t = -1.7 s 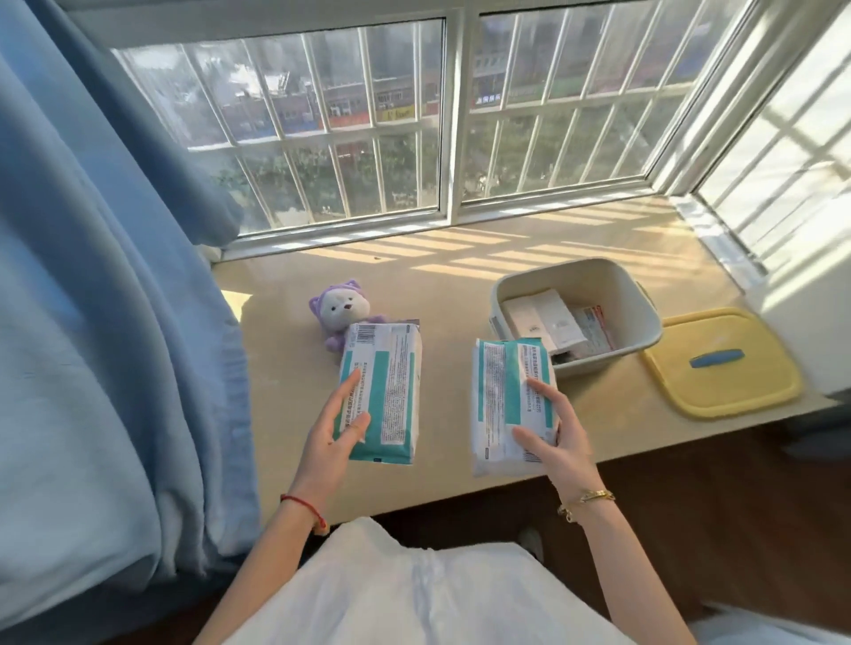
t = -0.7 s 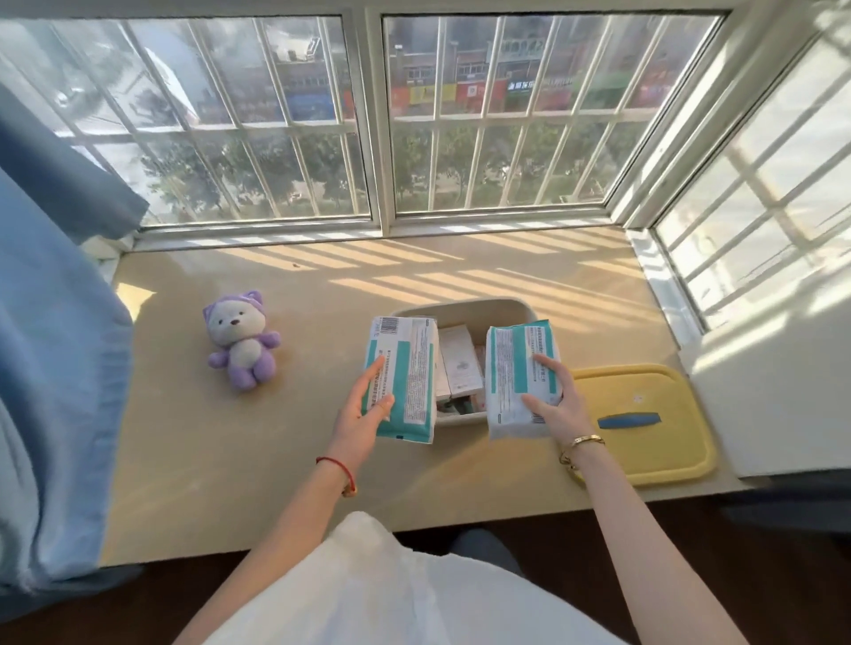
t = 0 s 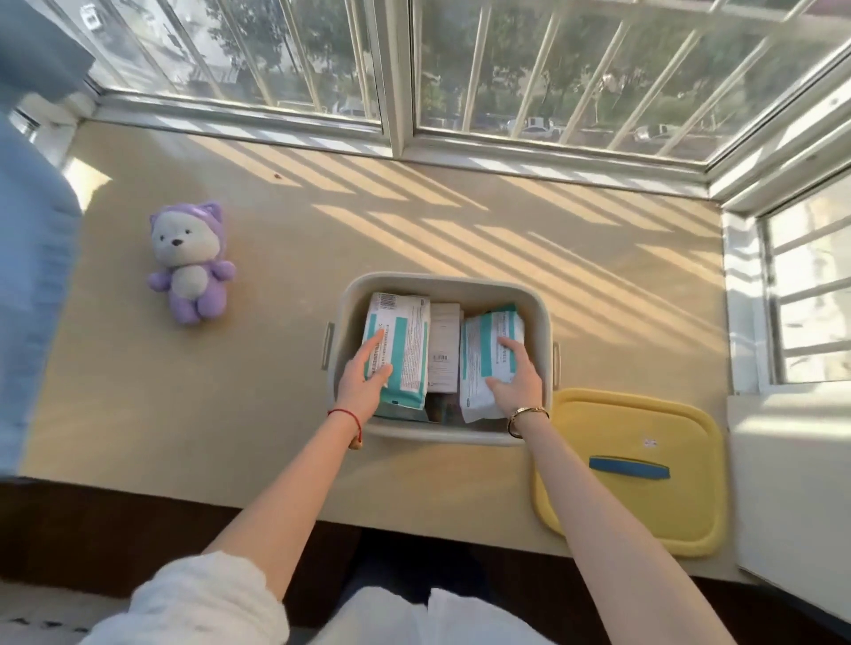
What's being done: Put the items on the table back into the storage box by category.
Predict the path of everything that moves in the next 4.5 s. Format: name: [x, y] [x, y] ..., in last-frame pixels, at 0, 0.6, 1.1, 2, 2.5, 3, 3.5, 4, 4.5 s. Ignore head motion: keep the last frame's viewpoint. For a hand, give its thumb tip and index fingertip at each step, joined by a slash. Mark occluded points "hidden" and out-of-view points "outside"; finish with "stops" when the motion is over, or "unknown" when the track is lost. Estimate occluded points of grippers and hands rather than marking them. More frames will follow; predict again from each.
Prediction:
purple plush bear: [190, 263] [190, 263] [190, 263] [190, 263] [190, 263] [190, 263] [184, 256] [137, 274] [137, 380]
left hand: [385, 367]/[384, 328] [385, 372]/[382, 331] [314, 411]/[315, 382] outside outside [7, 275]/[16, 253] [26, 317]/[34, 294] outside outside
right hand: [489, 379]/[500, 339] [493, 391]/[494, 346] [509, 417]/[520, 380] [280, 436]/[282, 393] [128, 349]/[143, 305] [174, 282]/[202, 256] [175, 285]/[199, 257] [122, 310]/[142, 282] [97, 438]/[141, 396]

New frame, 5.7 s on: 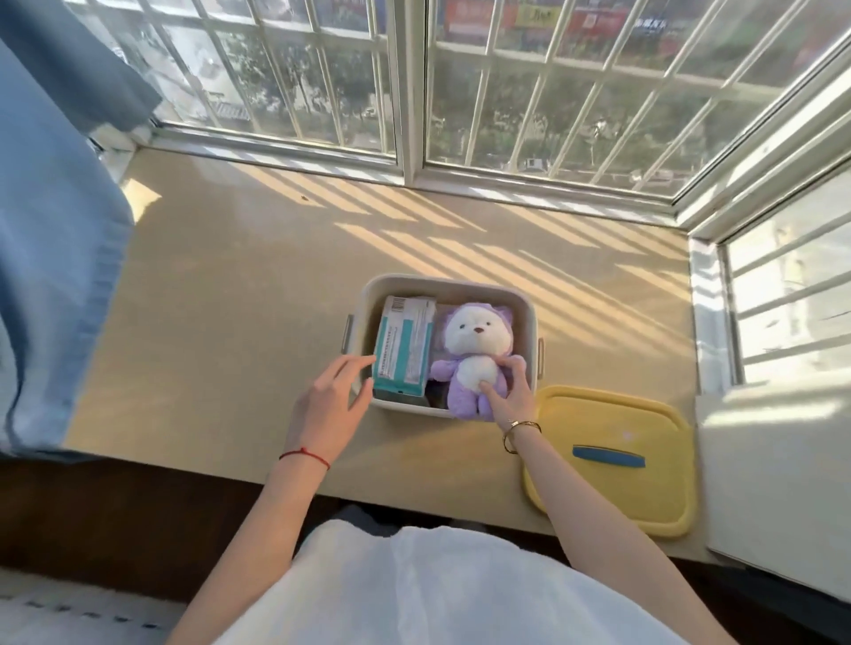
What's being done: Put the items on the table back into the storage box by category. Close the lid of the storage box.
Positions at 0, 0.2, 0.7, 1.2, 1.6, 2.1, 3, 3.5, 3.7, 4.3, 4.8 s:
yellow lid with blue handle: [610, 457] [610, 457] [610, 457] [610, 457] [599, 460] [594, 460] [608, 474] [555, 422] [489, 381] [441, 344] [441, 347]
left hand: [368, 381]/[374, 359] [383, 381]/[387, 361] [444, 397]/[448, 380] [559, 441]/[559, 424] [550, 448]/[537, 420] [547, 453]/[524, 421] [543, 467]/[529, 425] [471, 416]/[457, 372] [401, 380]/[389, 340] [365, 357]/[349, 317] [359, 352]/[345, 316]
right hand: [482, 386]/[493, 364] [482, 382]/[493, 361] [566, 436]/[585, 418] [671, 478]/[689, 467] [677, 479]/[697, 472] [673, 475]/[699, 472] [697, 511]/[726, 505] [648, 477]/[681, 464] [573, 428]/[604, 411] [513, 370]/[537, 351] [520, 358]/[537, 352]

